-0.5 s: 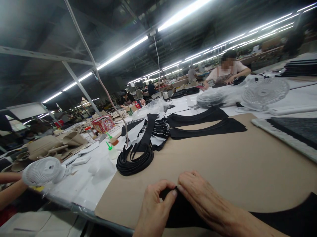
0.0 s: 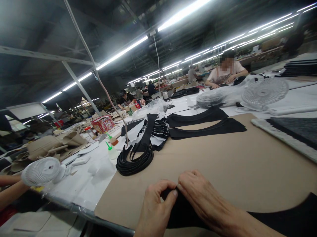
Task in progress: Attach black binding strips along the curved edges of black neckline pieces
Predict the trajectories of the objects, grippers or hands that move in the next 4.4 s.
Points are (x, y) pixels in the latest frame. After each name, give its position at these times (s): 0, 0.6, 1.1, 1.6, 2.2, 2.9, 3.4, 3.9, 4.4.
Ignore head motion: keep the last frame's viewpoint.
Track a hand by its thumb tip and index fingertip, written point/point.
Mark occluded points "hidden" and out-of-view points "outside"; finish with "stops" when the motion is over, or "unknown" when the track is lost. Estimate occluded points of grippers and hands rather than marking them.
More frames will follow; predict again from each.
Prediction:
black neckline piece with binding: (240, 224) (240, 224) (241, 225) (242, 225) (244, 226) (238, 220) (209, 191) (214, 140) (201, 129)
left hand: (175, 191)/(181, 194) (174, 191)/(181, 193) (174, 186)/(178, 191) (171, 180)/(173, 194) (162, 168)/(168, 185) (173, 174)/(167, 186) (160, 160)/(156, 163) (177, 131)/(173, 136) (178, 127)/(175, 122)
right hand: (184, 185)/(184, 198) (181, 182)/(183, 194) (181, 182)/(181, 194) (178, 185)/(182, 196) (176, 180)/(183, 192) (175, 183)/(182, 189) (224, 211)/(215, 202) (250, 143)/(244, 142) (224, 124)/(220, 124)

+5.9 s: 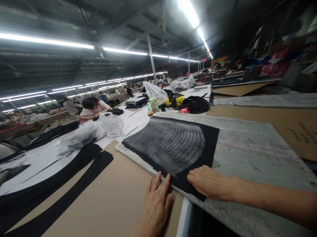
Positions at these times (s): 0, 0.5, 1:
right hand: (196, 183)/(195, 188) (192, 179)/(189, 183) (188, 177)/(186, 182)

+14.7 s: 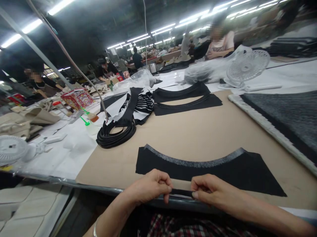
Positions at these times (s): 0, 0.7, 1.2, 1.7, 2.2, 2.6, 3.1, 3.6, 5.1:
thin black binding strip: (181, 193) (191, 179) (193, 168) (193, 168) stops
left hand: (172, 192)/(173, 194) (180, 177)/(179, 179) (183, 166)/(183, 167) (182, 165)/(182, 167) (183, 164)/(184, 166) (183, 163)/(184, 166) (182, 162)/(184, 166) (182, 161)/(184, 165) (182, 162)/(183, 163)
right hand: (197, 196)/(199, 200) (203, 179)/(211, 187) (204, 167)/(210, 175) (204, 167)/(209, 175) (207, 165)/(210, 172) (206, 165)/(209, 172) (205, 164)/(208, 171) (204, 163)/(208, 170) (204, 163)/(206, 167)

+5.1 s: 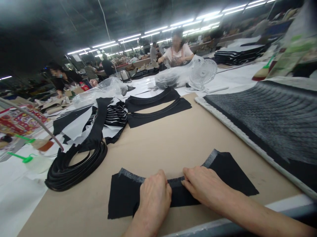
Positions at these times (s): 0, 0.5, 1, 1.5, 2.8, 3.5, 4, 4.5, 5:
thin black binding strip: (176, 184) (175, 183) (172, 185) (171, 184) (188, 179) (192, 178) (189, 179) stops
left hand: (163, 185)/(165, 185) (174, 193)/(187, 188) (176, 195)/(187, 182) (182, 192)/(190, 182) (200, 184)/(204, 175) unknown
right hand: (186, 179)/(188, 182) (187, 180)/(187, 177) (201, 173)/(208, 175) (206, 171)/(208, 173) (219, 159)/(218, 159) (218, 156)/(221, 160) (218, 155)/(222, 159) (219, 156)/(223, 159) (217, 156)/(221, 160)

